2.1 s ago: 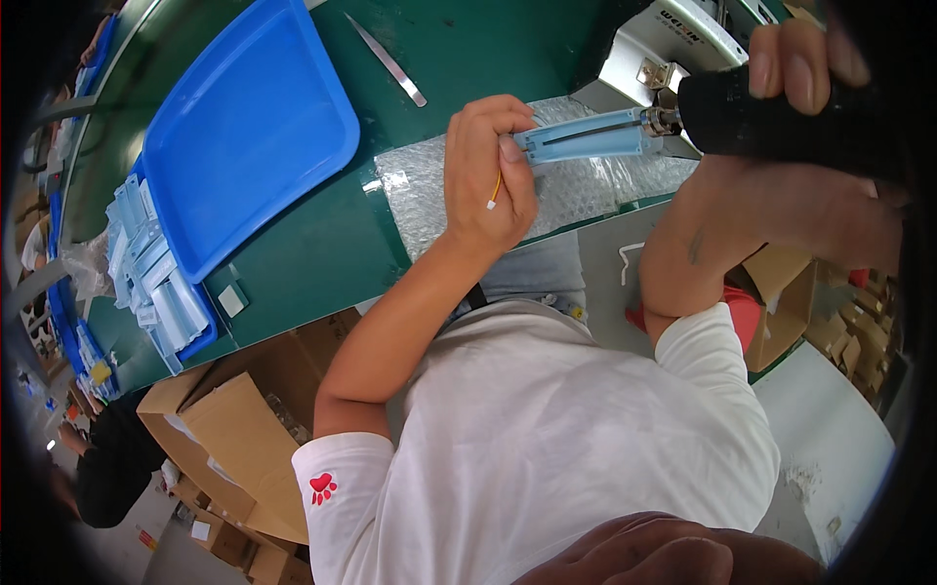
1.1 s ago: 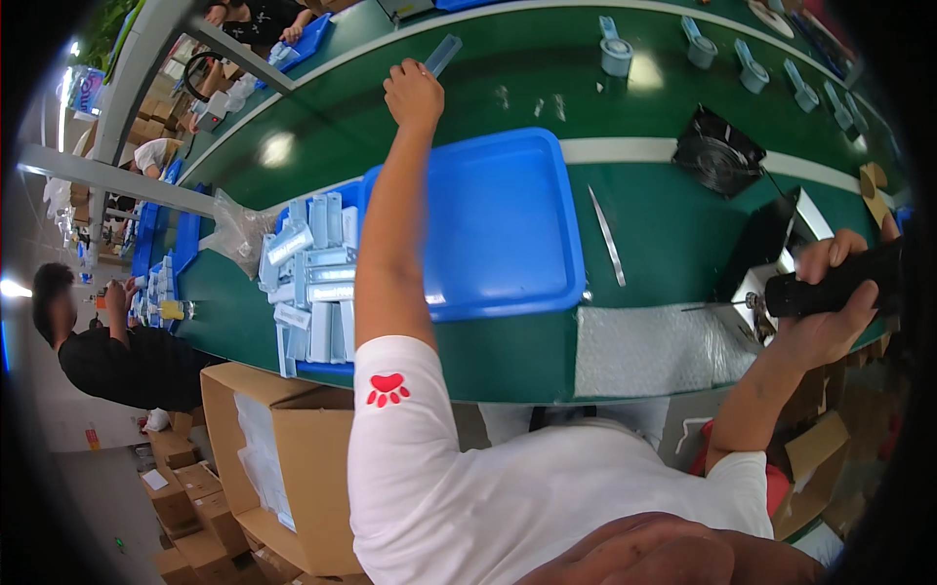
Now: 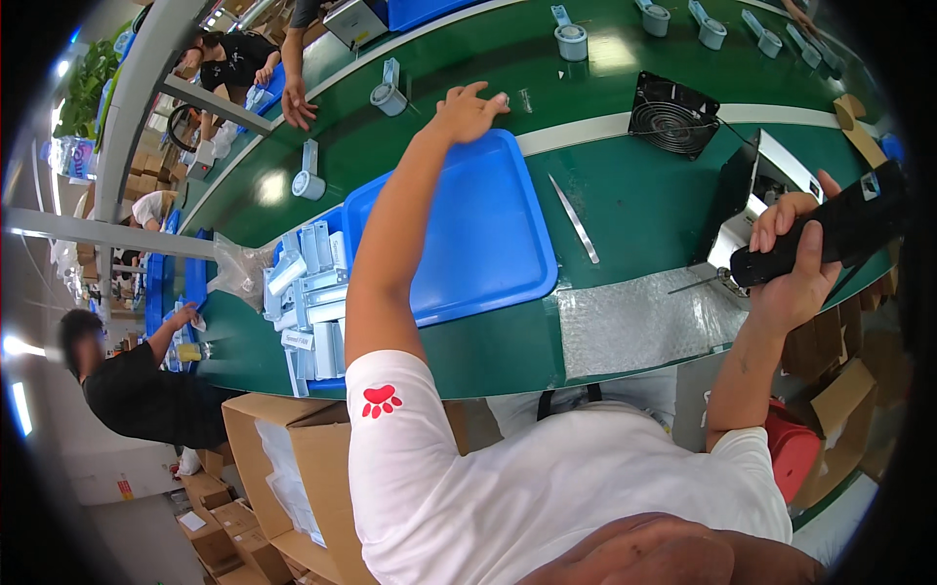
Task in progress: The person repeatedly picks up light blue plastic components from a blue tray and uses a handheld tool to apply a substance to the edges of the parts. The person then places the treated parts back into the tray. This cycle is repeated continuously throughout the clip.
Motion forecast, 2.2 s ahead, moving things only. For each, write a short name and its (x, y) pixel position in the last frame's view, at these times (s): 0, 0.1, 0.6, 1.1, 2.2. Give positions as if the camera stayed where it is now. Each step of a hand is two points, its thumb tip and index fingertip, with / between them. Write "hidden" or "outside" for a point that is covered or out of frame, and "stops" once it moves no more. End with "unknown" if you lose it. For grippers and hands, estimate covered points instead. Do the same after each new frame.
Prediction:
black electric screwdriver: (817, 234) (826, 244) (809, 258) (843, 278) (816, 289)
light blue plastic fan housing: (307, 174) (307, 174) (307, 174) (317, 155) (711, 325)
left hand: (500, 97)/(501, 102) (474, 73)/(494, 83) (443, 90)/(432, 104) (339, 164)/(317, 162) (657, 298)/(669, 290)
right hand: (815, 228)/(816, 167) (819, 237)/(821, 176) (825, 244)/(823, 182) (890, 296)/(862, 240) unknown

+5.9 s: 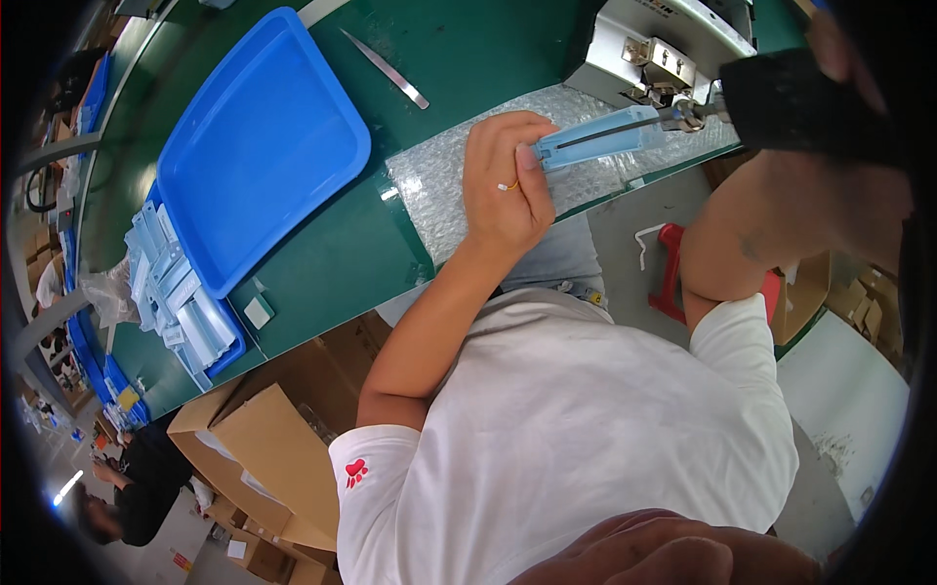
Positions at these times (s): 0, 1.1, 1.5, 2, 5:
black electric screwdriver: hidden (861, 171) (832, 127) (803, 93) (785, 104)
light blue plastic fan housing: (586, 140) (562, 122) (577, 132) (588, 133) (594, 142)
left hand: (529, 142)/(548, 133) (511, 133)/(533, 121) (520, 141)/(540, 129) (531, 141)/(548, 131) (531, 145)/(546, 130)

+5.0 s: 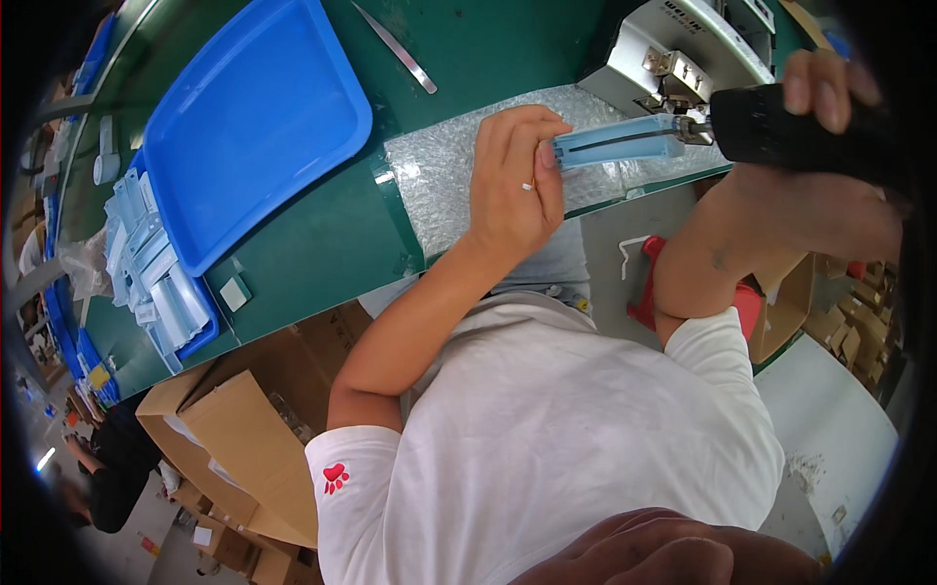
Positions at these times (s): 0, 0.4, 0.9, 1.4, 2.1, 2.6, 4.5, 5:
black electric screwdriver: (802, 132) (885, 207) (838, 140) (826, 131) hidden (853, 165) hidden (832, 199)
light blue plastic fan housing: (608, 143) (497, 42) outside outside outside outside outside hidden
light blue plastic fan housing: (105, 155) (105, 155) (105, 155) (105, 155) (281, 43) (575, 123) (593, 145) (594, 141)
left hand: (542, 138)/(558, 126) (442, 38)/(449, 61) outside (140, 121)/(116, 131) (232, 65)/(278, 42) (530, 135)/(541, 118) (549, 149)/(564, 131) (543, 147)/(558, 129)

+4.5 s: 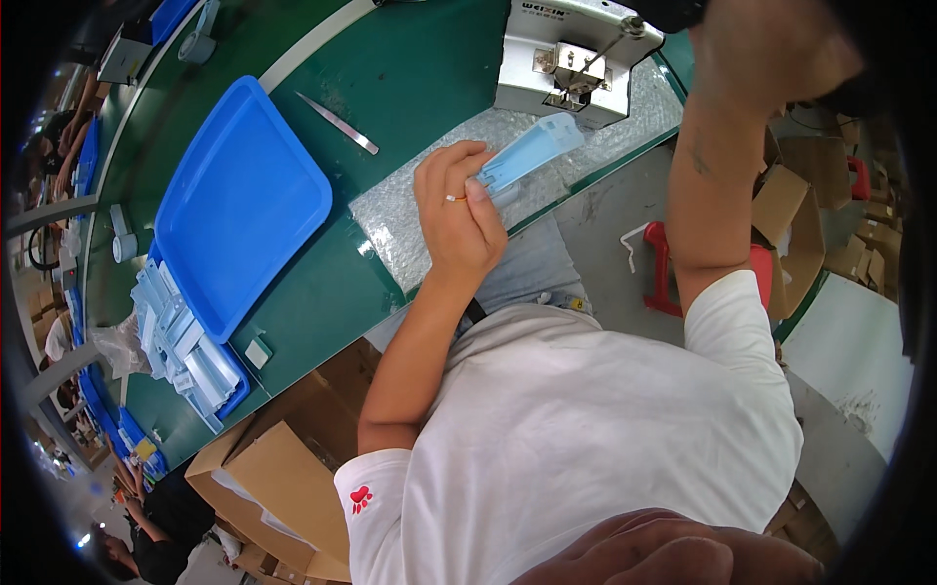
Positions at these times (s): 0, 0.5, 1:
black electric screwdriver: hidden (748, 115) (703, 77)

